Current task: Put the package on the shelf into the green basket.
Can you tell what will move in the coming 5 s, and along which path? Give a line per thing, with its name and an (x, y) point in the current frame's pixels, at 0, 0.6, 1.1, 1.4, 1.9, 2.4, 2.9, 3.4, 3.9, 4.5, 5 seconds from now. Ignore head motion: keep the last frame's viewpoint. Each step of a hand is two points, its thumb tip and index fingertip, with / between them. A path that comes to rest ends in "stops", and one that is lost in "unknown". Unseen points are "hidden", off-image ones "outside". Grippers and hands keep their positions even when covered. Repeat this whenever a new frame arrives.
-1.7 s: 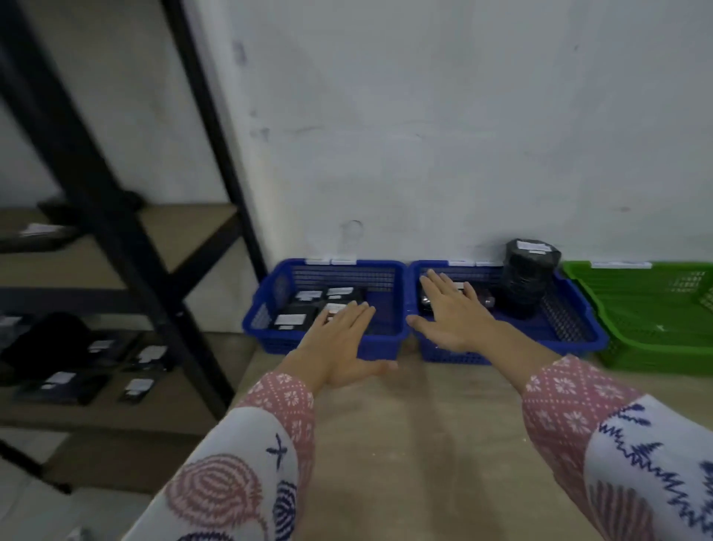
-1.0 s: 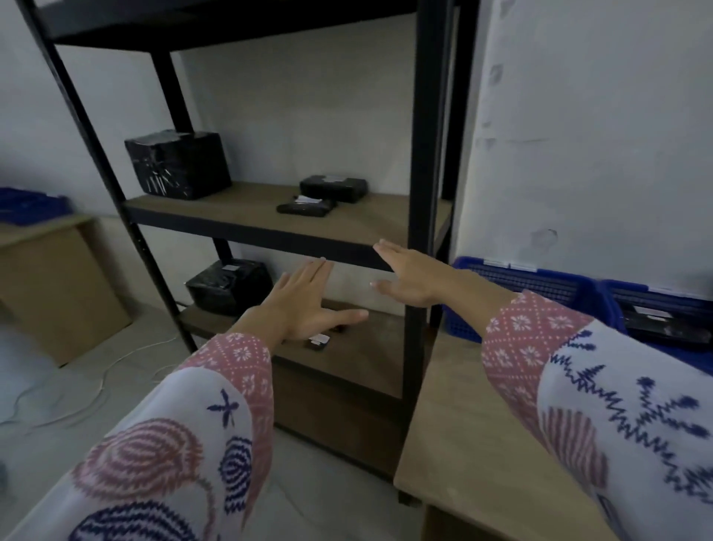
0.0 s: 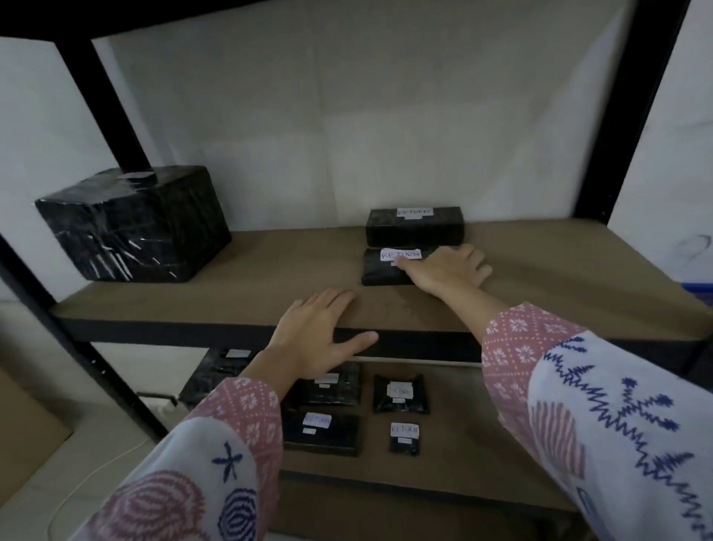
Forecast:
flat black RETURN package: (398, 267) (411, 262) (412, 265) (427, 259) outside outside outside outside outside outside outside
left hand: (378, 334)/(359, 287) (363, 329)/(342, 299) (362, 326)/(342, 302) (363, 336)/(353, 288) outside outside outside outside outside outside outside
right hand: (396, 256)/(447, 253) (419, 275)/(443, 239) (423, 280)/(442, 241) (439, 273)/(456, 233) outside outside outside outside outside outside outside

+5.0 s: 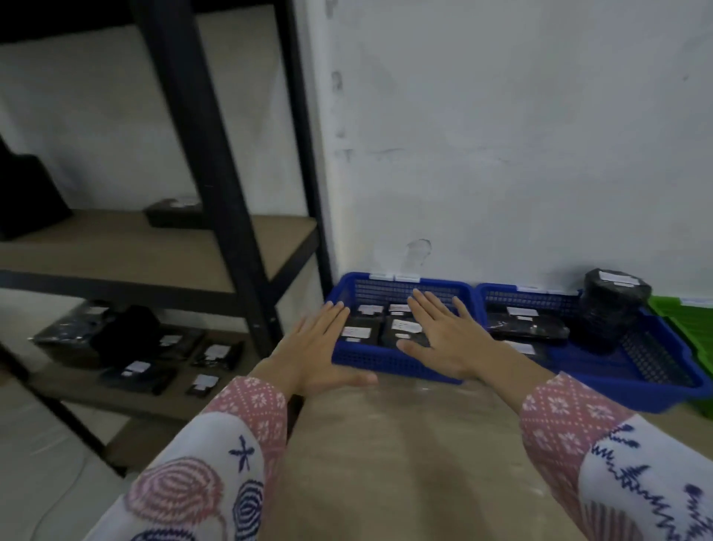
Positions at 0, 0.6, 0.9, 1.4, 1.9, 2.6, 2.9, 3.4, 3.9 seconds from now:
black brick-shaped RETURN package: (178, 212) (178, 212) (178, 212) (178, 212) (167, 228) (154, 232) (150, 231) (150, 229) (130, 245)
left hand: (379, 380)/(348, 301) (123, 369)/(109, 287) (110, 308)/(100, 249) (86, 275)/(113, 242) (101, 278)/(116, 262) (99, 276)/(112, 261) (100, 276)/(112, 262) (97, 276)/(111, 265) (77, 290)/(114, 259)
right hand: (397, 339)/(407, 292) (139, 311)/(150, 258) (127, 257)/(143, 218) (180, 223)/(181, 200) (181, 236)/(176, 218) (157, 240)/(189, 213) (156, 242)/(188, 214) (153, 235)/(191, 216) (139, 264)/(171, 244)

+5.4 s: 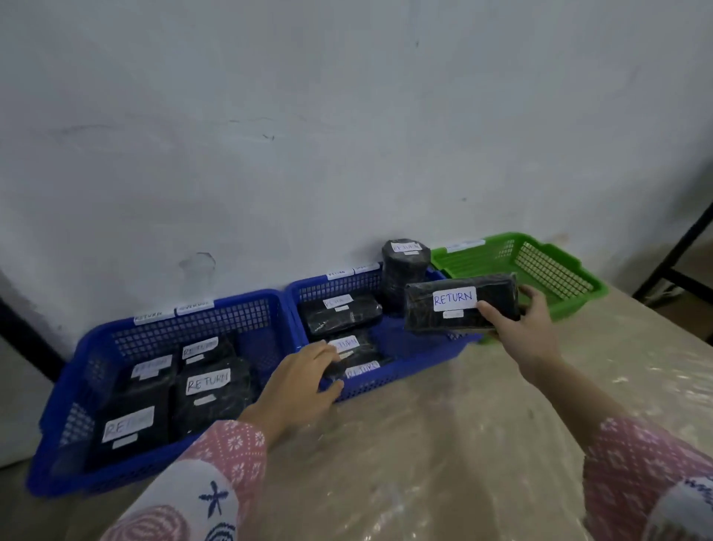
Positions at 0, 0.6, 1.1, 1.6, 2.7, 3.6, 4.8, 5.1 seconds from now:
black brick-shaped RETURN package: (461, 303) (408, 320) (410, 327) stops
left hand: (345, 374)/(345, 347) (362, 353)/(347, 348) (360, 353)/(343, 352) (367, 350)/(334, 323) unknown
right hand: (478, 303)/(513, 285) (423, 306)/(443, 300) (419, 338)/(399, 310) (389, 326)/(377, 299) outside outside outside outside

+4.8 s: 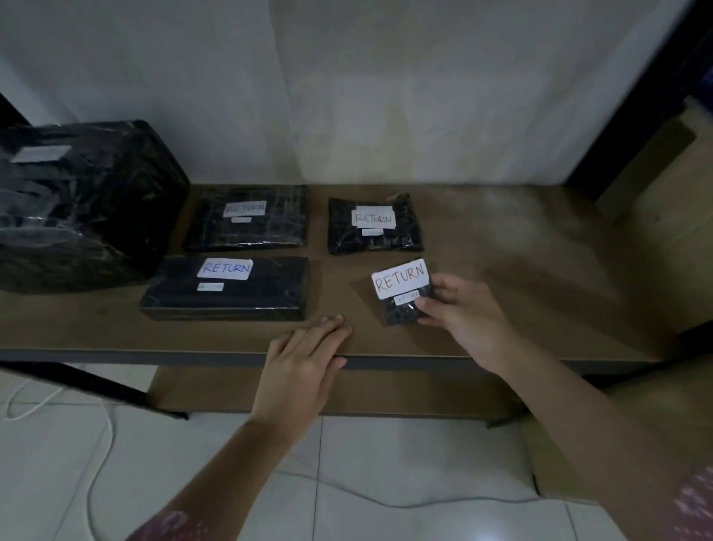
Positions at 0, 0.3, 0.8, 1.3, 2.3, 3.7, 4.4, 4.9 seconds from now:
tiny black RETURN packet: (402, 292) (406, 288) (519, 303) hidden hidden outside outside outside
left hand: (343, 356)/(349, 331) (344, 356)/(347, 332) (443, 416)/(433, 325) unknown
right hand: (415, 302)/(409, 282) (416, 303)/(414, 279) (526, 316)/(533, 292) unknown

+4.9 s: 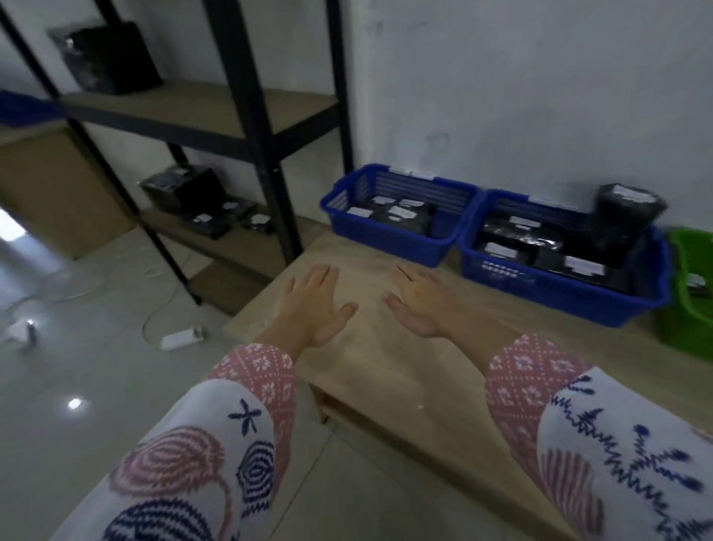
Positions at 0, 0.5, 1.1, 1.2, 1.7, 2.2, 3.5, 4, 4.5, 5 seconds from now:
small black RETURN pouch: (260, 221) (260, 221) (260, 221) (260, 221) (260, 221) (260, 221) (249, 238) (213, 224) (203, 253) (361, 349)
left hand: (355, 298)/(335, 259) (200, 263)/(183, 233) (180, 235)/(182, 214) (177, 234)/(181, 214) (182, 236)/(196, 221) (216, 248)/(231, 239) (218, 251)/(232, 243) (184, 219)/(206, 206) (199, 245)/(231, 227) (354, 314)/(387, 289)
right hand: (384, 290)/(392, 262) (237, 263)/(248, 240) (208, 226)/(224, 215) (205, 222)/(222, 212) (207, 219)/(224, 216) (254, 225)/(273, 226) (249, 243)/(261, 237) (212, 231)/(231, 229) (207, 265)/(226, 263) (360, 362)/(399, 370)

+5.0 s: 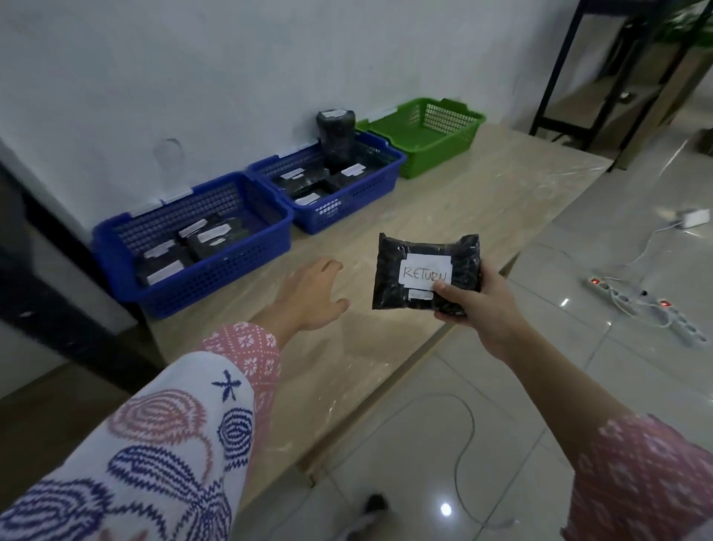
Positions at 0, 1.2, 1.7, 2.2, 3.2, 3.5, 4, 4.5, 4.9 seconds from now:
small black RETURN pouch: (427, 274) (421, 128) (409, 145) (409, 142) hidden hidden hidden hidden hidden
left hand: (351, 297)/(342, 258) (400, 141)/(374, 128) (399, 142)/(375, 127) (401, 140)/(375, 127) (370, 319)/(274, 327) (294, 419)/(169, 449) outside outside outside
right hand: (433, 284)/(447, 260) (423, 128)/(422, 123) (414, 147)/(397, 132) (413, 147)/(395, 134) (340, 296)/(301, 277) (264, 397)/(216, 380) outside outside outside

